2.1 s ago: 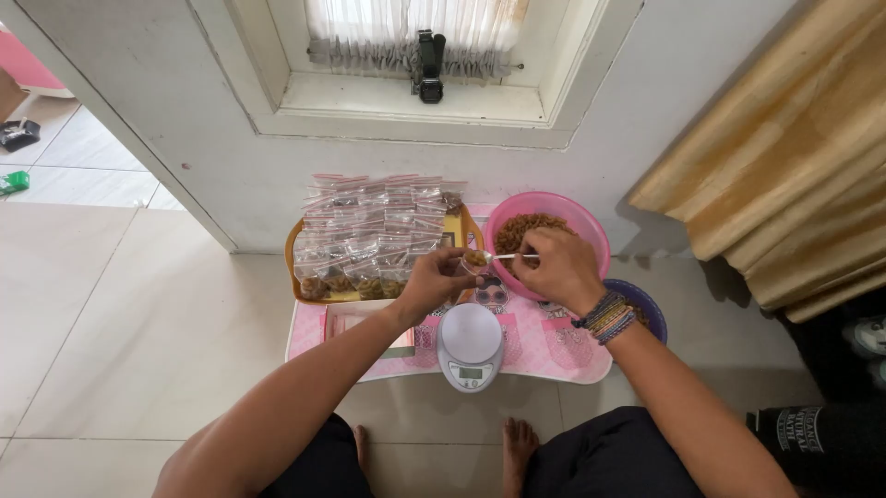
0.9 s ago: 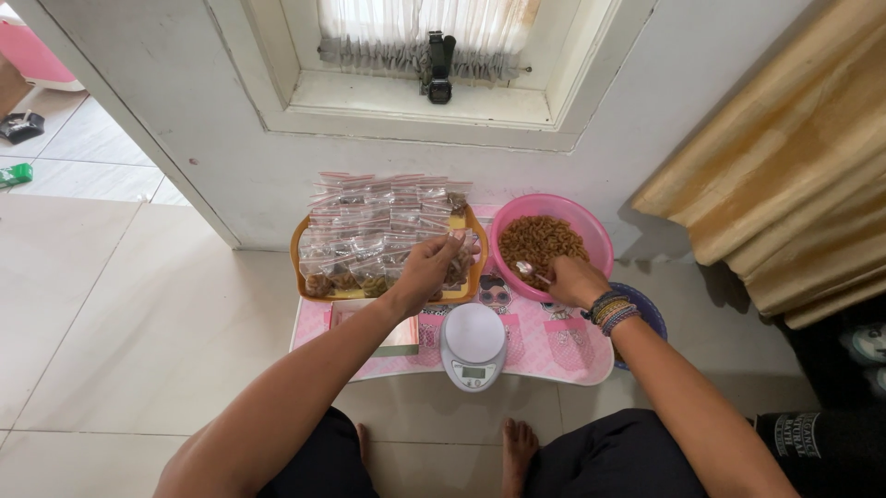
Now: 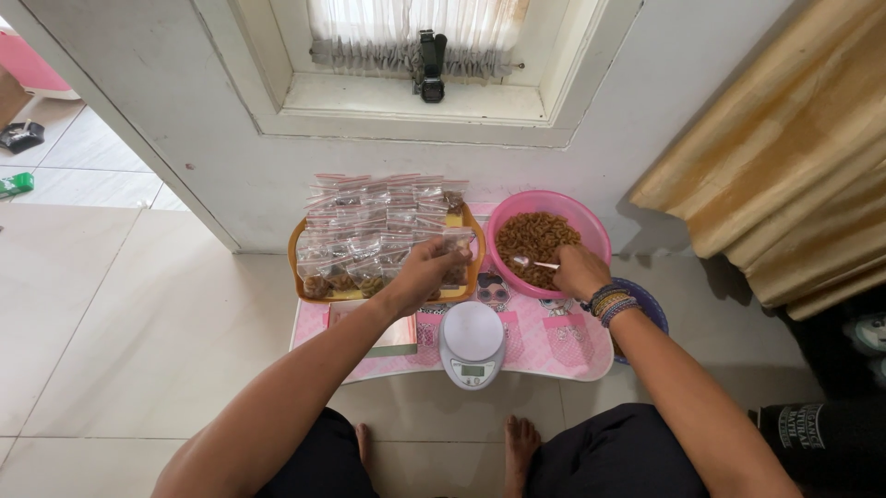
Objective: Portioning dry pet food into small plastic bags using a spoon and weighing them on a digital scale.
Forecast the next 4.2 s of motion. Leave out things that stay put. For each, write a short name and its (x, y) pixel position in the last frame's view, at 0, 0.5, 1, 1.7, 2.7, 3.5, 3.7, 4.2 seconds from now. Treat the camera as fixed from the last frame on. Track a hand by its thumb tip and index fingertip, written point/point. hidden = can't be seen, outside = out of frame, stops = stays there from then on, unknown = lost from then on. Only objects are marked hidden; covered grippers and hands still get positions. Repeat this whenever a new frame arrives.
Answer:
metal spoon: (547, 264) (550, 261) (539, 265) (544, 247) (515, 251) (546, 271) stops
small clear zip bag of pet food: (458, 253) (460, 251) (465, 262) (465, 264) (480, 264) (461, 252) stops
left hand: (463, 257)/(467, 248) (464, 243)/(465, 257) (473, 276)/(470, 247) (476, 273)/(468, 250) (491, 275)/(479, 250) (465, 234)/(474, 248) (472, 260)/(477, 250) (471, 267)/(474, 254)
right hand: (559, 274)/(556, 269) (563, 270)/(562, 264) (551, 268)/(553, 268) (561, 255)/(564, 254) (526, 254)/(536, 256) (555, 285)/(560, 280) stops

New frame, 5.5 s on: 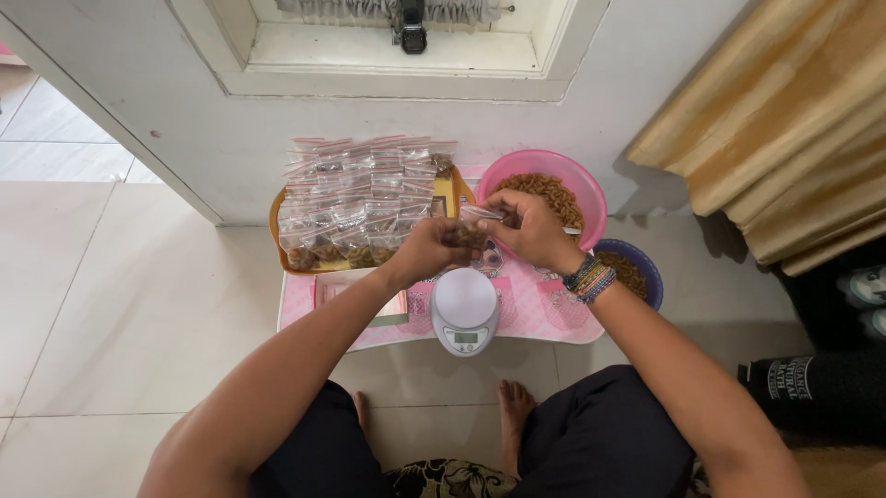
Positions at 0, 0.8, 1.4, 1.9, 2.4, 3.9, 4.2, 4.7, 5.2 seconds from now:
metal spoon: (565, 230) (565, 230) (565, 230) (565, 230) (565, 230) (523, 227) stops
small clear zip bag of pet food: (475, 225) (476, 279) (464, 291) stops
left hand: (471, 257)/(478, 236) (443, 203)/(442, 204) (448, 219)/(448, 225) (448, 218)/(447, 225) (448, 221)/(447, 226) (432, 244)/(436, 231) stops
right hand: (481, 225)/(481, 211) (483, 266)/(476, 257) (472, 278)/(466, 271) (479, 277)/(470, 265) (485, 275)/(470, 261) (535, 239)/(532, 234) stops

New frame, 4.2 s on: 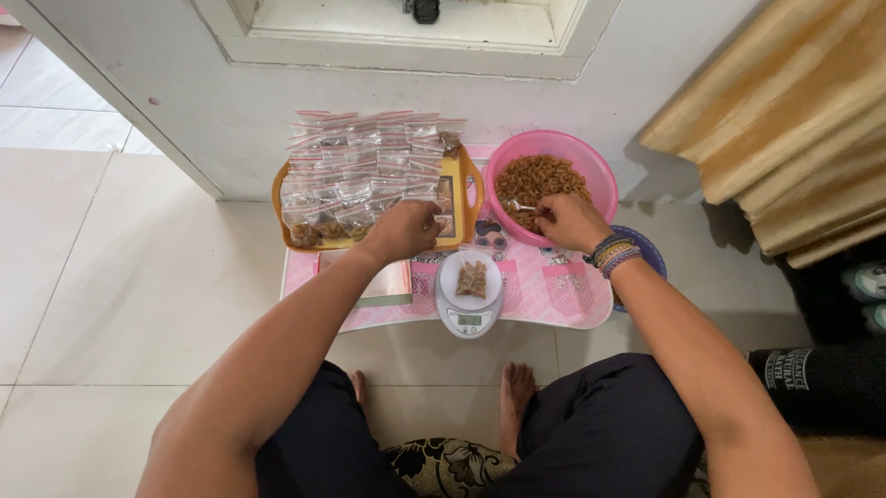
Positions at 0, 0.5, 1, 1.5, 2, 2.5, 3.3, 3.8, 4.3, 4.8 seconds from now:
metal spoon: (536, 209) (535, 208) (535, 208) (532, 208) (524, 208) (555, 210) (555, 210) (555, 210) (541, 211) (531, 211)
small clear zip bag of pet food: (472, 274) (472, 274) (472, 274) (472, 274) (472, 274) (472, 274) (473, 271) (468, 220) stops
left hand: (437, 229)/(438, 216) (438, 232)/(438, 218) (438, 232)/(439, 219) (440, 232)/(440, 220) (440, 231)/(442, 220) (442, 233)/(444, 222) (447, 236)/(456, 224) (487, 234)/(476, 192) (480, 233)/(478, 200) (488, 231)/(483, 200)
right hand: (543, 224)/(540, 220) (542, 225)/(540, 222) (542, 225)/(538, 221) (537, 225)/(535, 222) (530, 220)/(528, 215) (496, 243)/(488, 237) (490, 244)/(481, 243) (486, 210)/(486, 197) (548, 215)/(545, 209) (554, 224)/(549, 220)

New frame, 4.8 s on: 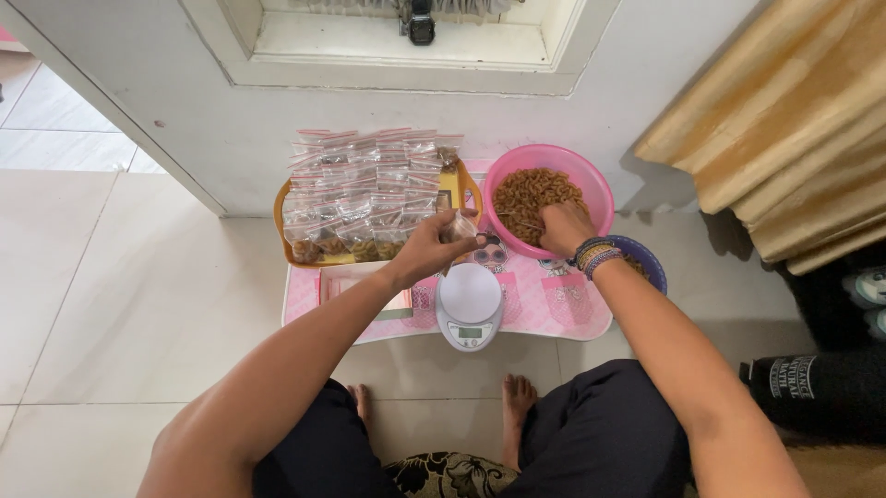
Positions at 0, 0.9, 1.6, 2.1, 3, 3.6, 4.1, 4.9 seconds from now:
metal spoon: (524, 224) (488, 226) stops
left hand: (483, 244)/(478, 213) (478, 255)/(476, 218) (479, 258)/(474, 222) (480, 267)/(468, 219) (476, 257)/(466, 227) (480, 263)/(470, 227) (476, 260)/(469, 230) (475, 264)/(461, 242)
right hand: (549, 234)/(545, 231) (506, 232)/(501, 221) (502, 230)/(508, 227) (511, 230)/(519, 232) stops

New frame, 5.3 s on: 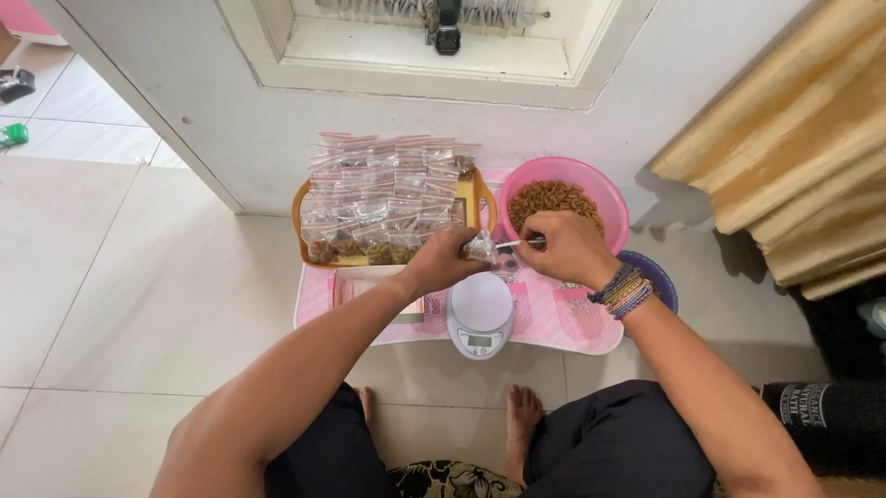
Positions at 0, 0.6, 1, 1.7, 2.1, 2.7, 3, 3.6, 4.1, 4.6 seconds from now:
metal spoon: (508, 243) (511, 245) (510, 245) (529, 230) (564, 231) hidden hidden hidden hidden hidden
small clear zip bag of pet food: (479, 250) (481, 251) (480, 251) (481, 248) (477, 240) (492, 228) (495, 235) (498, 222) (503, 226) (501, 230)
left hand: (491, 270)/(481, 248) (491, 273)/(479, 254) (488, 273)/(485, 247) (490, 264)/(487, 246) (485, 260)/(479, 230) (487, 262)/(490, 231) (493, 263)/(494, 239) (500, 249)/(497, 241) (504, 245)/(497, 235) (505, 247)/(501, 241)
right hand: (524, 247)/(532, 245) (526, 249)/(535, 248) (523, 249)/(535, 247) (543, 234)/(551, 234) (576, 239)/(582, 242) (545, 227)/(539, 231) (513, 234)/(513, 226) (518, 216)/(513, 210) (508, 229)/(512, 226) (518, 222)/(517, 215)

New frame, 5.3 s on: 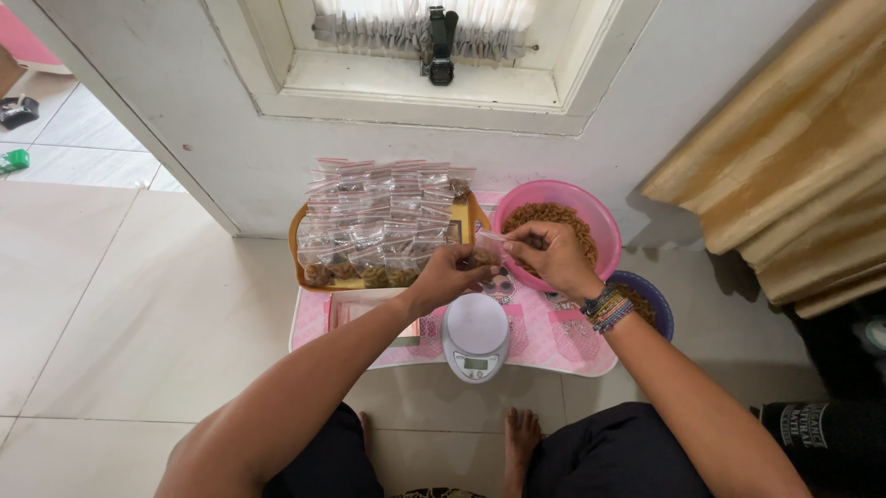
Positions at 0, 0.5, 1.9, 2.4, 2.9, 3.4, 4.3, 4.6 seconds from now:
small clear zip bag of pet food: (487, 250) (491, 249) (479, 318) stops
left hand: (499, 273)/(494, 267) (495, 278)/(490, 265) (473, 247)/(473, 251) (470, 251)/(467, 252) (454, 284)/(455, 273) (452, 287)/(453, 277) stops
right hand: (509, 248)/(508, 240) (504, 252)/(504, 233) (490, 312)/(483, 297) (496, 301)/(490, 280) (529, 262)/(524, 252) (537, 271)/(534, 265) stops

